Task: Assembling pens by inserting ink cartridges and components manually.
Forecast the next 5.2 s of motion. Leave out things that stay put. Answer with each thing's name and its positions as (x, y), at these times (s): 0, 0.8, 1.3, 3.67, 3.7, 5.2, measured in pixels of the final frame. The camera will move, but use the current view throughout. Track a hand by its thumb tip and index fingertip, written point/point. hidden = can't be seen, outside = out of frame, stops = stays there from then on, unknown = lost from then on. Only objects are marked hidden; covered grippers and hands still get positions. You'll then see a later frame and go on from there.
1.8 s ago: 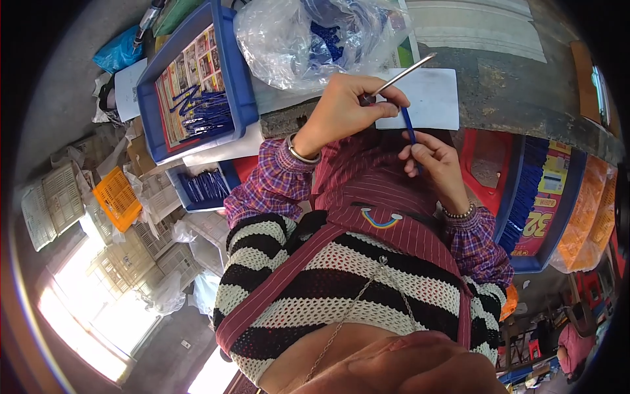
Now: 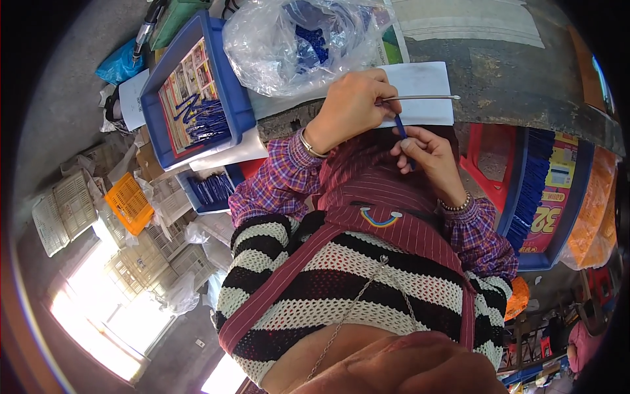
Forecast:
red-handled screwdriver: (406, 98) (403, 93) (402, 90) (408, 98) (408, 97) (327, 87)
left hand: (389, 111)/(395, 105) (385, 111)/(393, 103) (387, 108)/(393, 100) (390, 110)/(392, 103) (390, 110)/(392, 103) (374, 103)/(379, 92)

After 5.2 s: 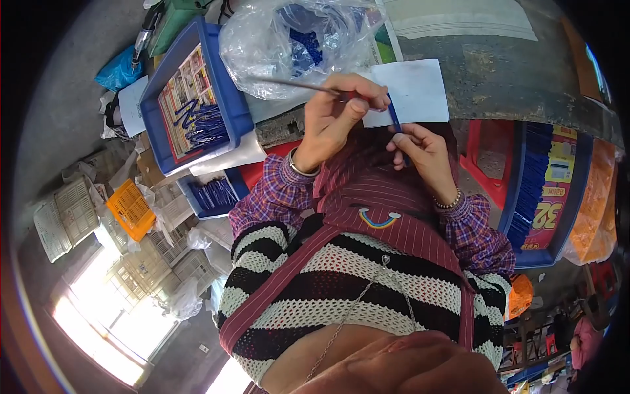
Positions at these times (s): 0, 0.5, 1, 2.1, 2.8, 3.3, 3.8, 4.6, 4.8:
red-handled screwdriver: (320, 89) (341, 92) (276, 154) (331, 76) (311, 69) (323, 73) (371, 90) (375, 88) (380, 92)
blue plastic pen part: hidden (397, 127) (397, 124) (395, 121) (399, 121) (411, 122) (416, 118) (424, 112) (424, 112)
left hand: (367, 103)/(372, 92) (380, 106)/(384, 95) (371, 114)/(381, 114) (363, 95)/(369, 86) (302, 64)/(321, 94) (322, 75)/(340, 100) (387, 121)/(392, 118) (387, 121)/(390, 120) (386, 123)/(391, 124)

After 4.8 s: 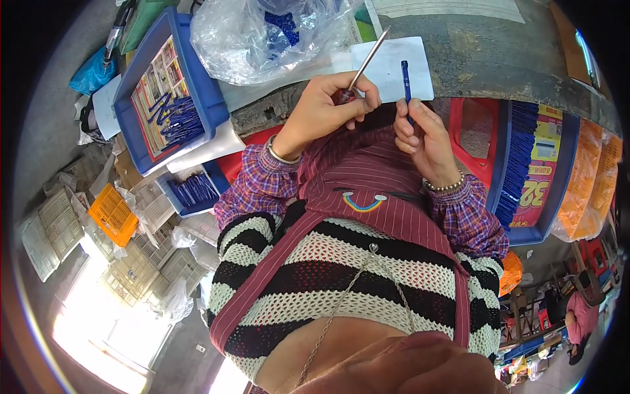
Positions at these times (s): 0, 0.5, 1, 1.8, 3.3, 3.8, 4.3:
red-handled screwdriver: (360, 71) (361, 70) (344, 98) (349, 94) (326, 145) (328, 76) (343, 100)
blue plastic pen part: (408, 91) (400, 95) (399, 92) (397, 96) hidden (382, 98) (375, 95)
left hand: (367, 103)/(373, 104) (372, 104)/(374, 100) (319, 112)/(333, 95) (319, 106)/(340, 93) (372, 119)/(384, 117) (365, 92)/(372, 82) (365, 99)/(373, 93)
right hand: (416, 100)/(402, 112) (400, 107)/(385, 102) (411, 103)/(399, 109) (405, 106)/(389, 111) (386, 109)/(377, 114) (386, 107)/(377, 112) (379, 108)/(369, 112)

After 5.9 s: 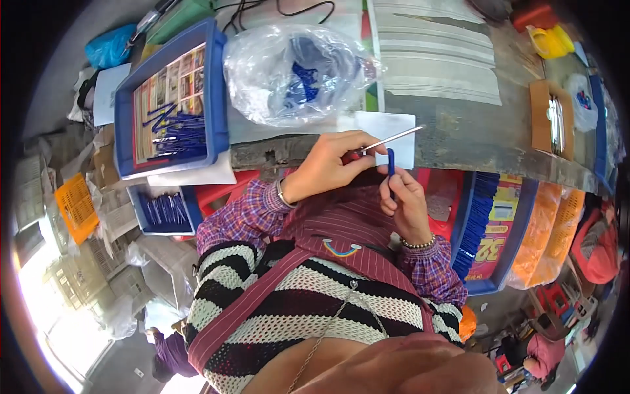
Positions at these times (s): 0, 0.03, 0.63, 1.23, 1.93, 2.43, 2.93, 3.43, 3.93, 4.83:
red-handled screwdriver: (376, 145) (375, 144) (376, 143) (412, 53) outside outside (392, 92) (388, 111) (394, 130) (396, 207)
blue plastic pen part: (392, 169) (392, 168) (406, 167) (400, 173) (376, 175) (379, 176) (379, 177) (395, 177) (394, 180) (392, 173)
small silver metal tool: hidden hidden hidden hidden hidden hidden (381, 114) (375, 132) (378, 142) (387, 216)
left hand: (371, 161)/(380, 151) (370, 160)/(379, 150) (367, 162)/(376, 152) (392, 70)/(407, 62) outside outside (379, 134)/(375, 123) (392, 158)/(384, 142) (392, 167)/(389, 158) (389, 200)/(393, 195)
right hand: (394, 176)/(380, 171) (393, 175)/(379, 169) (412, 163)/(396, 162) (406, 172)/(392, 171) (382, 174)/(365, 179) (385, 178)/(368, 182) (384, 176)/(369, 176) (404, 174)/(387, 174) (403, 175)/(385, 175) (397, 177)/(386, 177)

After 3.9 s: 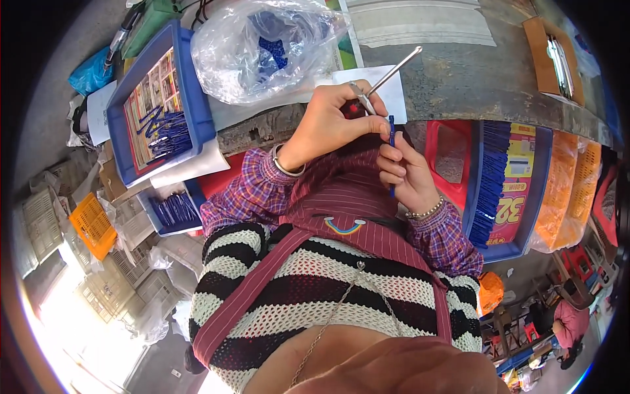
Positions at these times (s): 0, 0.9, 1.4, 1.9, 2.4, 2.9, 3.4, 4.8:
red-handled screwdriver: (379, 84) (395, 168) (393, 119) (389, 113) (386, 111) (389, 112) (405, 196) outside
blue plastic pen part: (392, 140) (391, 133) (396, 141) (400, 140) (395, 143) (397, 144) (393, 135) (376, 141)
small silver metal tool: (363, 99) (386, 179) (367, 127) (367, 122) (363, 119) (364, 120) (388, 193) hidden
left hand: (384, 124)/(379, 115) (387, 161)/(389, 155) (388, 140)/(384, 129) (388, 138)/(383, 128) (386, 136)/(382, 127) (388, 135)/(384, 126) (385, 171)/(396, 159) outside
right hand: (401, 134)/(381, 136) (396, 137)/(384, 139) (402, 134)/(390, 142) (406, 137)/(392, 141) (401, 137)/(389, 143) (404, 138)/(391, 143) (398, 139)/(383, 138) (381, 149)/(368, 141)

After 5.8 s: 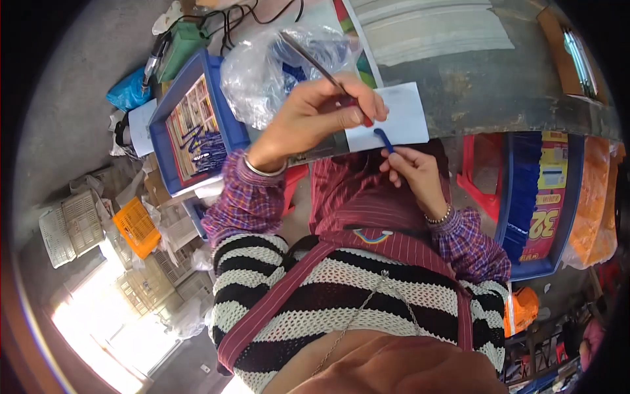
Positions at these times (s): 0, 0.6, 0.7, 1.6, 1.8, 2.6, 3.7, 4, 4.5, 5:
red-handled screwdriver: (330, 78) (355, 168) (353, 154) (323, 111) (321, 105) (340, 116) (355, 125) (353, 123) stops
blue plastic pen part: (388, 145) (378, 134) (377, 133) (382, 140) (382, 141) (391, 138) (392, 141) (388, 142) (398, 139) (397, 140)
left hand: (363, 116)/(368, 112) (382, 155)/(386, 153) (382, 155)/(381, 151) (351, 124)/(354, 117) (337, 110)/(347, 114) (341, 118)/(351, 141) (355, 132)/(370, 151) (354, 136)/(370, 149) (375, 165)/(373, 131) (381, 159)/(372, 130)

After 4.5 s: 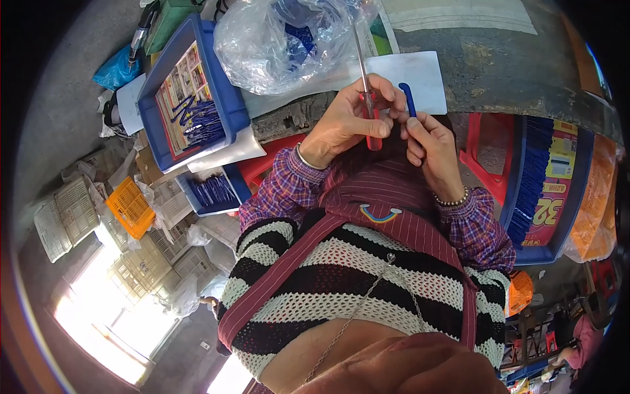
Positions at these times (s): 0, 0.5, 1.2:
blue plastic pen part: (411, 108) (411, 110) (423, 117)
left hand: (390, 135)/(389, 98) (396, 129)/(385, 97) (397, 116)/(399, 107)

